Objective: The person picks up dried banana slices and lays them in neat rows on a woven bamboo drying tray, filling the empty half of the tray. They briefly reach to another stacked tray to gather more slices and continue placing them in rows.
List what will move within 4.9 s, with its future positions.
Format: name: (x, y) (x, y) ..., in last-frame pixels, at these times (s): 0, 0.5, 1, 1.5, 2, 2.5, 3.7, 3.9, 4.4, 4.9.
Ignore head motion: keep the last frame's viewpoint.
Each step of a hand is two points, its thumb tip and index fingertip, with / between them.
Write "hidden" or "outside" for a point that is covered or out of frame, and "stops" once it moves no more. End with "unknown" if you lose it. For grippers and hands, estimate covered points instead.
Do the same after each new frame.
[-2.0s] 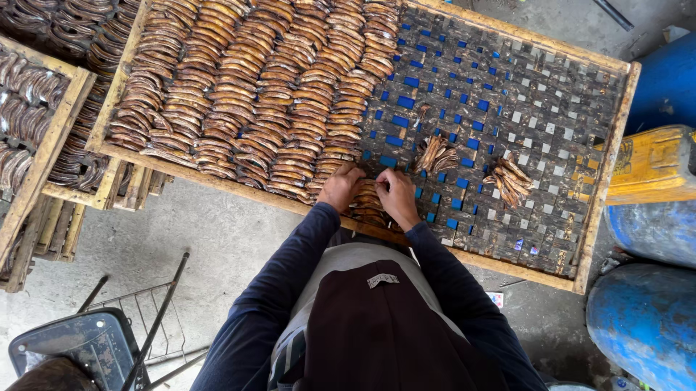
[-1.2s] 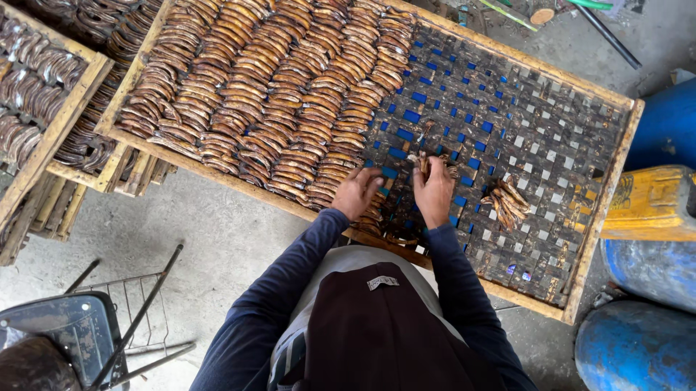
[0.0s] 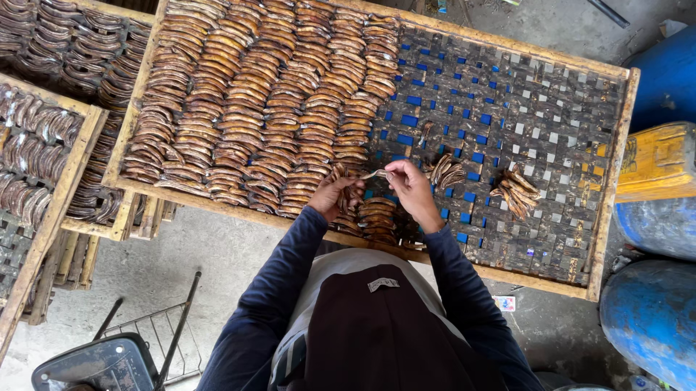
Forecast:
bunch of dried banana slices: (348, 190) (348, 182) (362, 181) (370, 186) (362, 179) (355, 176) (368, 178) (369, 180) (361, 177) (358, 189)
thin dried banana slice: (373, 175) (367, 188) hidden hidden hidden hidden hidden hidden hidden hidden
left hand: (350, 178)/(355, 178) (360, 175)/(362, 176) (373, 201)/(367, 181) (370, 199)/(366, 184) (373, 185)/(372, 185) (367, 188)/(365, 180) (372, 186)/(366, 175) (371, 188)/(366, 178) (366, 179)/(369, 179) (364, 174)/(366, 172)
right hand: (388, 175)/(388, 169) (375, 198)/(374, 190) (385, 178)/(384, 174) (392, 196)/(392, 194) (375, 192)/(374, 180) (390, 185)/(393, 180) (387, 185)/(388, 181) (388, 188)/(388, 185) (383, 177)/(386, 167) (375, 183)/(373, 176)

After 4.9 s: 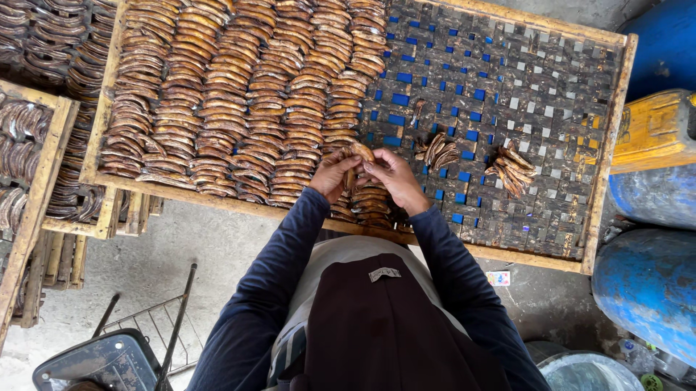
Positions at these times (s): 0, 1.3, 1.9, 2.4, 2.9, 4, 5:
bunch of dried banana slices: (350, 173) (358, 159) (351, 165) (350, 168) (353, 163) hidden hidden
golden dried banana slice: (363, 152) (374, 162) hidden hidden hidden hidden hidden
golden dried banana slice: hidden hidden hidden (364, 169) (380, 169) (370, 153) (374, 152)
left hand: (356, 157)/(358, 155) (366, 161)/(364, 159) (337, 132)/(352, 134) (357, 156)/(361, 156) (365, 149)/(357, 157) (368, 156)/(358, 140) (363, 151)/(356, 136)
right hand: (367, 166)/(365, 159) (380, 166)/(386, 161) (380, 157)/(382, 149) (373, 158)/(372, 154) (382, 155)/(386, 144) (381, 154)/(381, 146) (389, 149)/(388, 146)

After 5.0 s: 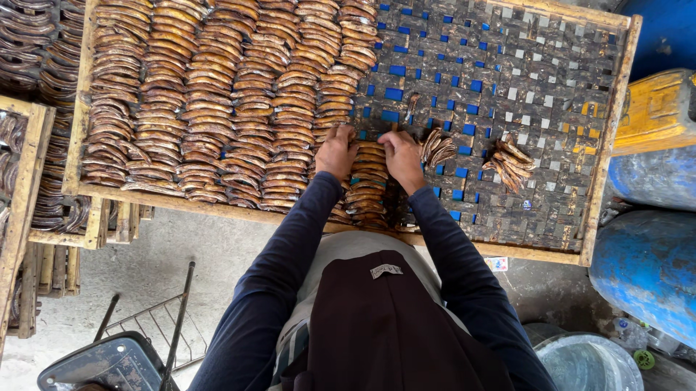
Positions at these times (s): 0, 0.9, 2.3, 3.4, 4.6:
bunch of curved dried banana slices: (437, 148) (437, 148) (437, 148) (432, 148) (375, 144)
left hand: (357, 144)/(349, 129) (361, 135)/(354, 126) (362, 128)/(362, 124) (351, 128)/(351, 124) (371, 139)/(375, 138)
right hand: (384, 142)/(382, 138) (383, 136)/(385, 129) (369, 134)/(366, 124) (409, 159)/(424, 139) (387, 136)/(387, 127)

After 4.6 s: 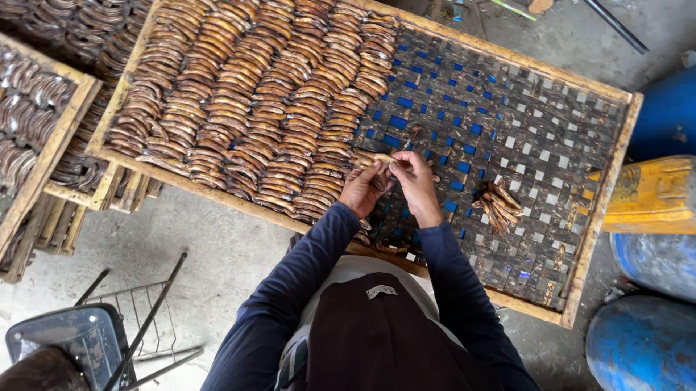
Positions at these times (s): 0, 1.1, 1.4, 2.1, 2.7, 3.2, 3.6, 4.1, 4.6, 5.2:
bunch of curved dried banana slices: (375, 166) (350, 166) (352, 163) (347, 164) (350, 162) (349, 158) (342, 155) (345, 152) (353, 150) (354, 142)
left hand: (376, 164)/(380, 165) (348, 155)/(347, 159) (352, 155)/(353, 156) (346, 157)/(348, 154) (353, 158)/(354, 156) (364, 157)/(360, 158) (345, 154)/(347, 155) (354, 152)/(354, 150) (366, 148)/(364, 150) (370, 135)/(366, 135)
right hand: (392, 164)/(393, 156) (380, 157)/(369, 152) (377, 154)/(378, 147) (384, 155)/(385, 151) (371, 158)/(371, 152) (374, 154)/(371, 146) (377, 143)/(373, 139) (384, 149)/(367, 142) (389, 149)/(384, 145) (380, 143)/(383, 135)

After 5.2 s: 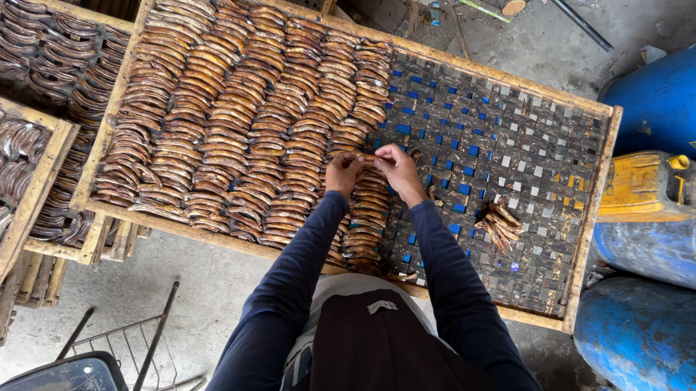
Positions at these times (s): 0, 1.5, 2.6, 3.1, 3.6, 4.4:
bunch of curved dried banana slices: (350, 164) (351, 145) (359, 151) (349, 144) (346, 139) hidden
left hand: (363, 153)/(359, 153) (359, 147)/(360, 143) (373, 152)/(373, 147) (360, 153)/(359, 151) (355, 149)/(356, 144) (403, 195)/(404, 188)
right hand: (374, 160)/(376, 152) (378, 156)/(377, 151) (389, 154)/(392, 145) (390, 163)/(388, 154) (387, 160)/(387, 157) (409, 204)/(411, 199)

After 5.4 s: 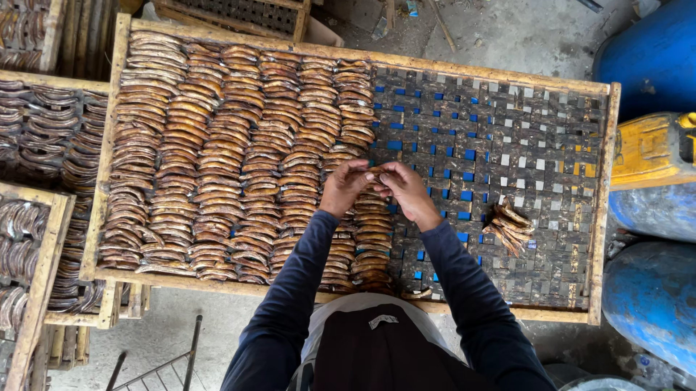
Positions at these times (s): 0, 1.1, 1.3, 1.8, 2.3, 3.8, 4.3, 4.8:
pile of pale dried banana slices: (509, 227) (509, 227) (509, 227) (509, 227) (509, 227) (509, 227) (498, 213) (503, 219)
dried banana slice: hidden (344, 157) (332, 150) (364, 165) (362, 165) hidden hidden hidden
left hand: (369, 177)/(366, 164) (348, 161)/(345, 157) (330, 151)/(331, 147) (344, 166)/(347, 158) (342, 172)/(345, 165) (352, 155)/(348, 152) (343, 158)/(342, 155) (373, 205)/(373, 202)
right hand: (384, 174)/(379, 171) (383, 170)/(383, 163) (380, 166)/(379, 162) (378, 161)/(375, 157) (376, 163)/(372, 161) (368, 155)/(370, 152) (459, 231)/(483, 196) (506, 219)/(517, 216)

